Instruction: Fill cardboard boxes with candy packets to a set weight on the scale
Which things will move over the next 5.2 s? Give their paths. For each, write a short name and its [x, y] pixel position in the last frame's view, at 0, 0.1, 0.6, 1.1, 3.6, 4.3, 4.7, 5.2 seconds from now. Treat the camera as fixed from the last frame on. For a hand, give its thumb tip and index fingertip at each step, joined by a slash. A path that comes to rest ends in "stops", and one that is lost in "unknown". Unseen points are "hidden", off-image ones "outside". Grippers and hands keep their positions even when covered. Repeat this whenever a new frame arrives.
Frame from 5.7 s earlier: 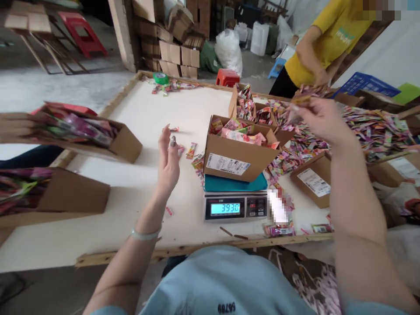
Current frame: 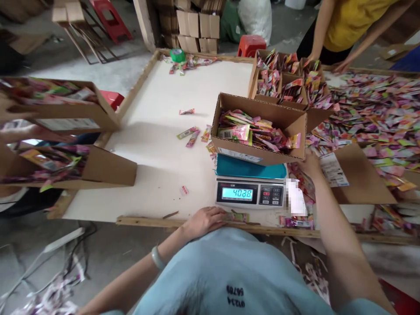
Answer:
cardboard box of candy packets: [259, 131] [259, 131] [259, 131] [199, 130] [108, 122] stops
left hand: [223, 224]/[226, 221] [222, 218]/[225, 215] [192, 153]/[195, 152] [183, 145]/[197, 139] [203, 138]/[203, 132] [188, 146]/[186, 142] [194, 143]/[193, 139] [189, 143]/[189, 139]

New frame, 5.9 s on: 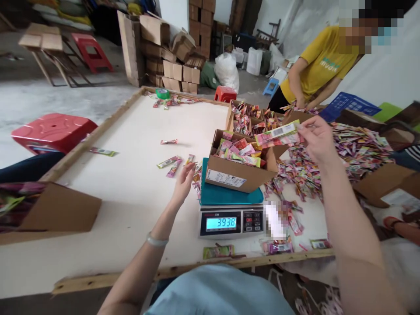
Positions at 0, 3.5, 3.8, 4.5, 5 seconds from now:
cardboard box of candy packets: hidden [212, 126] [232, 162] [237, 163] [237, 163]
left hand: [195, 168]/[196, 164] [194, 149]/[198, 150] [209, 175]/[203, 181] [205, 152]/[197, 131] [195, 163]/[189, 145]
right hand: [299, 125]/[303, 128] [222, 131]/[225, 142] [247, 178]/[249, 188] [284, 171]/[283, 160] [269, 150]/[269, 134]

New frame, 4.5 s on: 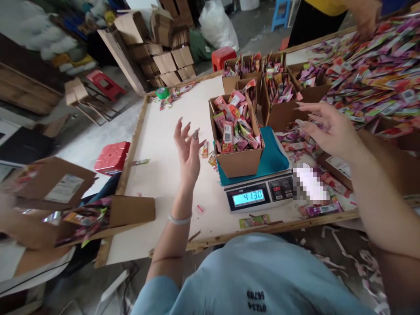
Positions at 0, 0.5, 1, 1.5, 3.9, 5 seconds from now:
cardboard box of candy packets: hidden hidden hidden hidden [227, 106] [235, 135]
left hand: [194, 139]/[182, 120] [192, 153]/[183, 136] [185, 157]/[177, 141] [183, 153]/[175, 138] [173, 198]/[169, 198] [223, 158]/[224, 153]
right hand: [297, 125]/[293, 112] [264, 107]/[260, 85] [221, 109]/[228, 104] [266, 19]/[277, 29] [163, 142]/[168, 138] [239, 143]/[242, 151]

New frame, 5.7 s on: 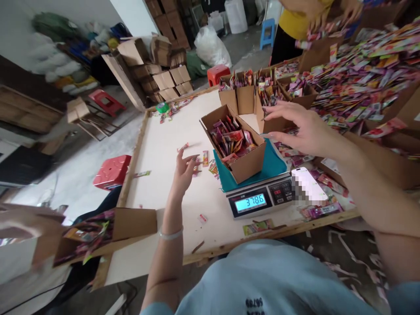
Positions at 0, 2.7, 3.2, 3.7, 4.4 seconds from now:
bunch of pink and purple candy packets: hidden [305, 115] [287, 105] [256, 89] [284, 78]
left hand: [195, 158]/[184, 147] [176, 175]/[166, 169] [174, 178]/[166, 172] [174, 182]/[165, 176] [175, 183]/[166, 177]
right hand: [264, 138]/[260, 124] [314, 110]/[320, 109] unknown

